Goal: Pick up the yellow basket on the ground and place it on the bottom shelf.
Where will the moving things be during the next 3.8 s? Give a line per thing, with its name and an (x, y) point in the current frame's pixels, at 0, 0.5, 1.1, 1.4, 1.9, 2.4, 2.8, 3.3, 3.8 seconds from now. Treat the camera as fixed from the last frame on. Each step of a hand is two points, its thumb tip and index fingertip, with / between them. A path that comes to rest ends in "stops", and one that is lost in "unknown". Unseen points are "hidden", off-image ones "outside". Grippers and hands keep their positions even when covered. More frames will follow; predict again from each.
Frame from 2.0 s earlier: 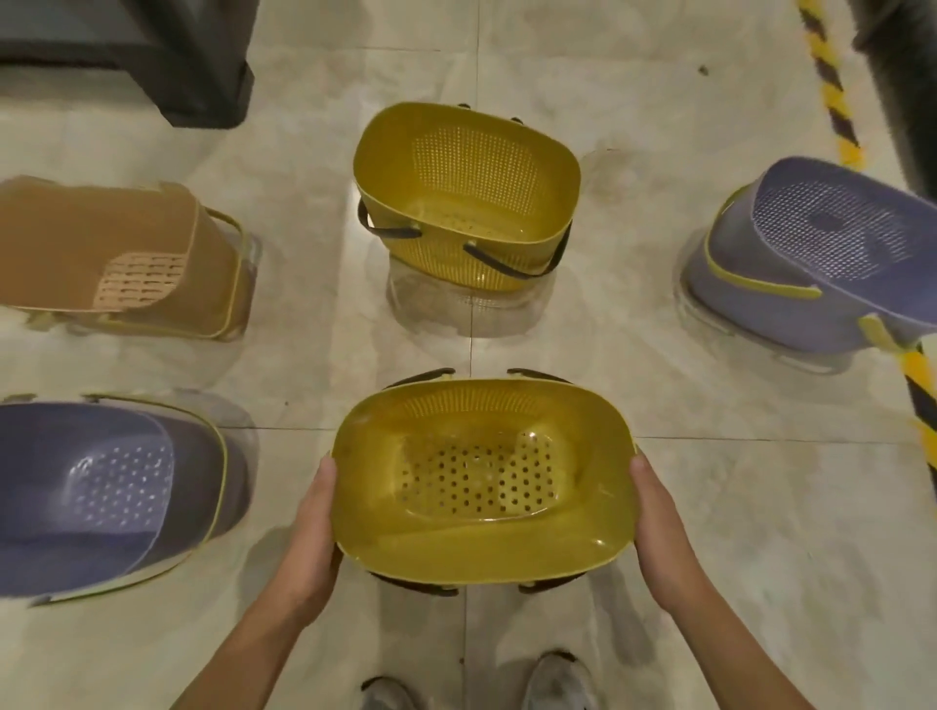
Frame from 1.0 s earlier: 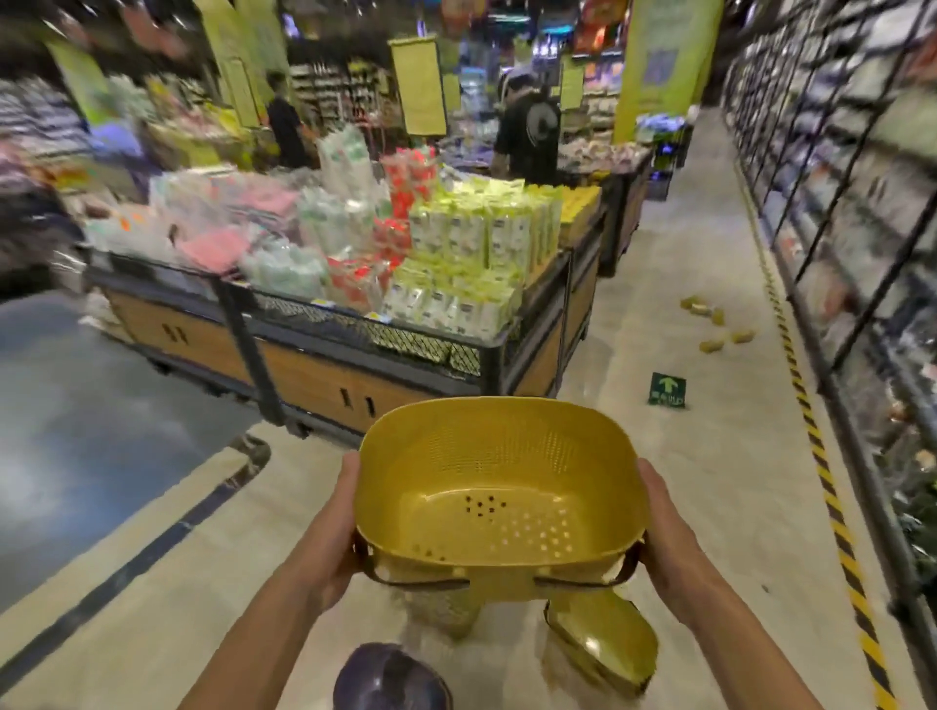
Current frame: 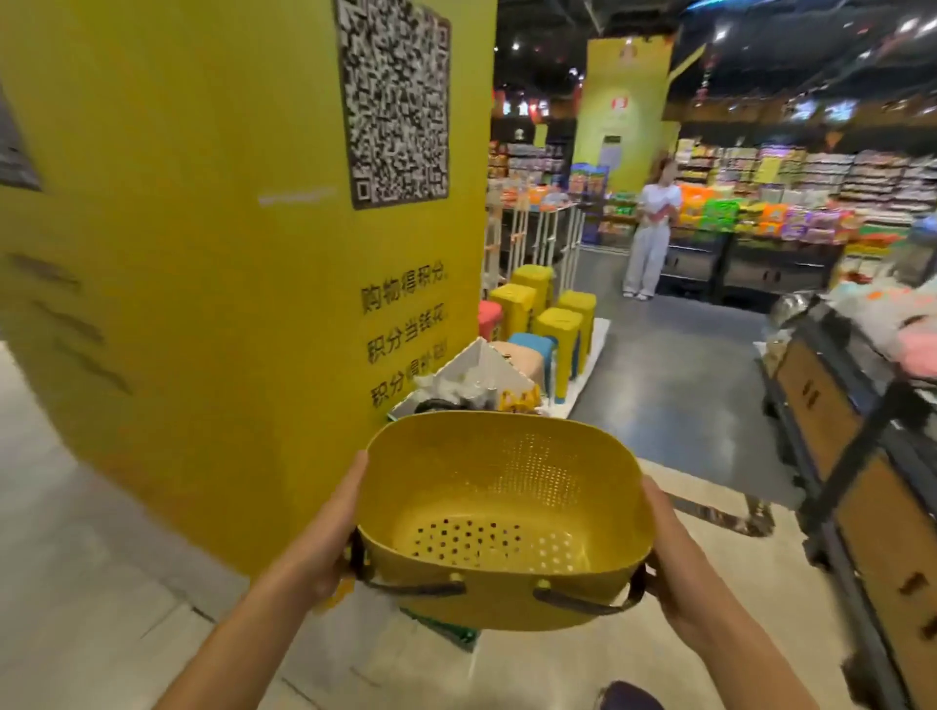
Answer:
yellow perforated basket with dark handles: (505, 517) outside outside outside outside outside outside outside outside
left hand: (367, 446)/(395, 463) outside outside outside outside outside outside outside outside
right hand: (633, 465)/(606, 481) (136, 447)/(171, 458) outside outside outside outside outside outside outside

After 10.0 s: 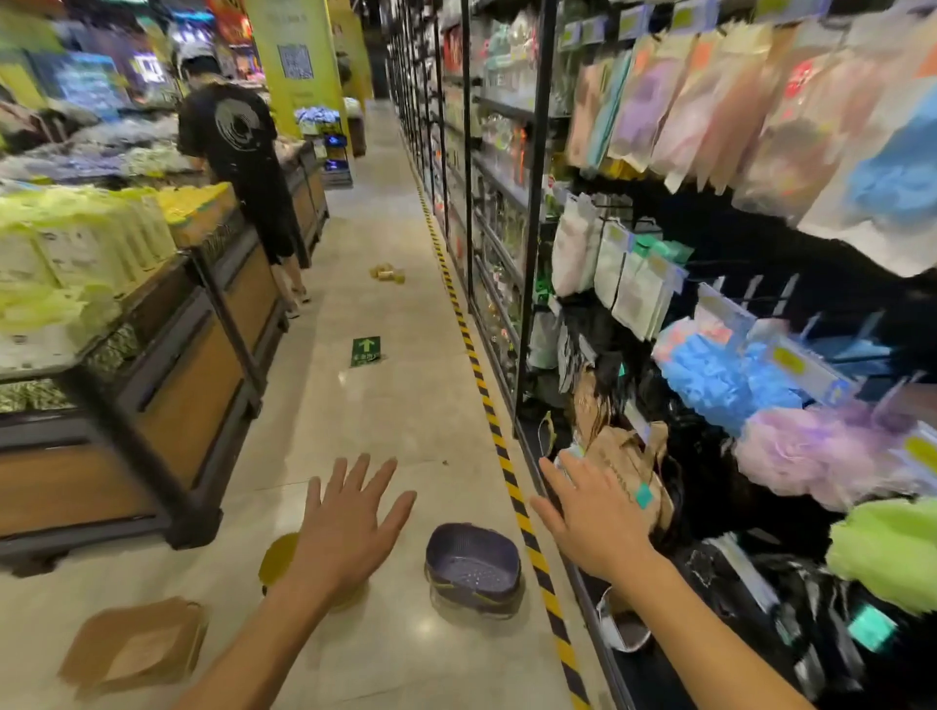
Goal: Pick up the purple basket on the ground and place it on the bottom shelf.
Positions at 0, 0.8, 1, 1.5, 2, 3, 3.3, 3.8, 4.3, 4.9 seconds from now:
purple perforated basket with yellow handles: (473, 567) (473, 567) (473, 567) (472, 565) (438, 449) (287, 329) (208, 402) outside hidden hidden
left hand: (408, 488)/(391, 450) (428, 456)/(424, 458) (433, 499)/(428, 503) (438, 526)/(446, 535) (381, 413)/(398, 424) (180, 313)/(223, 336) (65, 433)/(120, 429) unknown
right hand: (534, 491)/(543, 455) (514, 486)/(521, 483) (514, 526)/(517, 528) (511, 551)/(513, 565) (489, 423)/(490, 439) (338, 253)/(329, 274) (253, 289)/(243, 319) outside unknown

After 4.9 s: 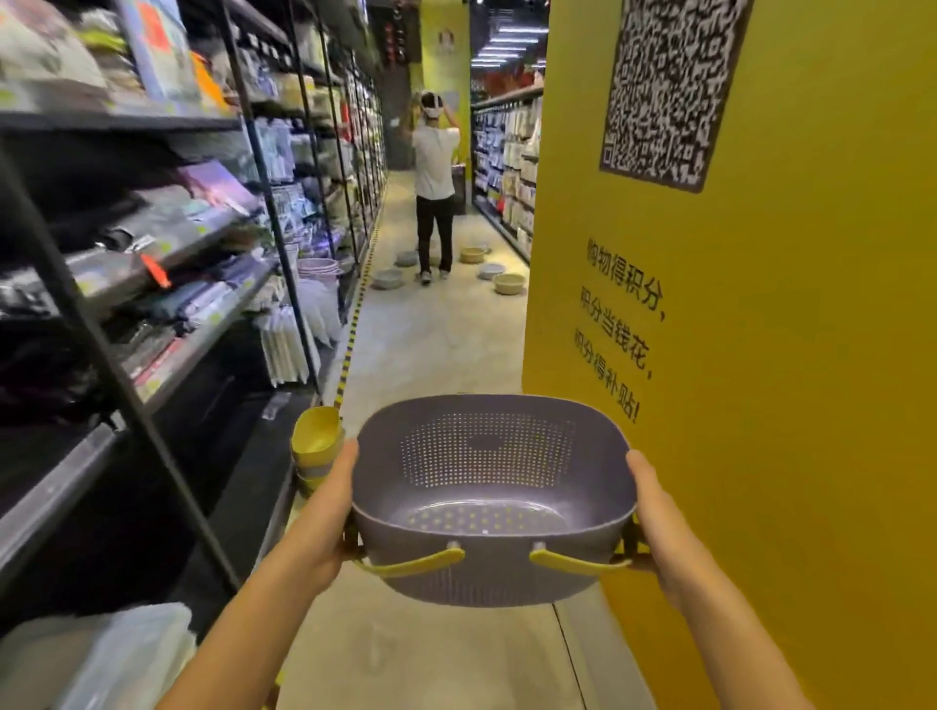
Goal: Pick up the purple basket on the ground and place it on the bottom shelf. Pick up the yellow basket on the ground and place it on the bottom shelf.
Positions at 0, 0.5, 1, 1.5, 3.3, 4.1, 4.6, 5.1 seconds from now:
purple perforated basket with yellow handles: (493, 498) (436, 359) (419, 301) (404, 268) (305, 384) (310, 397) (310, 397) hidden
left hand: (359, 440)/(392, 454) (345, 329)/(368, 348) (352, 285)/(370, 296) (351, 258)/(365, 267) (294, 406)/(296, 404) (290, 403)/(284, 412) (299, 307)/(284, 336) (371, 288)/(379, 319)
right hand: (634, 455)/(601, 467) (519, 322)/(502, 334) (478, 271)/(465, 283) (448, 247)/(437, 258) (309, 365)/(311, 370) (299, 368)/(291, 373) (284, 295)/(265, 326) (334, 307)/(322, 322)

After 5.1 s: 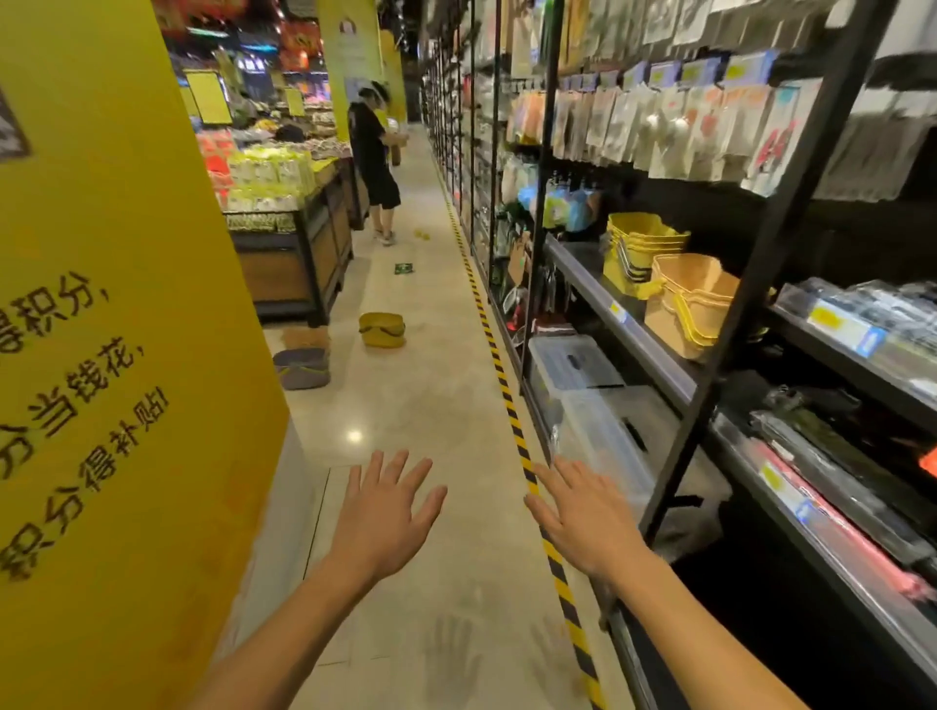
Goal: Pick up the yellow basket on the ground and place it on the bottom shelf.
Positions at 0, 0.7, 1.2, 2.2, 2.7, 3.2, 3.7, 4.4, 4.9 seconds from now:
left hand: (445, 486)/(427, 455) (322, 347)/(323, 342) (359, 291)/(349, 290) (337, 226)/(332, 227) (344, 210)/(338, 213) (354, 201)/(349, 202) (345, 201)/(343, 206) (355, 266)/(353, 275) (361, 314)/(368, 321)
right hand: (529, 492)/(535, 463) (392, 350)/(402, 336) (402, 291)/(408, 283) (379, 215)/(389, 225) (385, 210)/(392, 210) (390, 201)/(397, 205) (380, 200)/(388, 206) (392, 274)/(396, 279) (401, 314)/(400, 322)

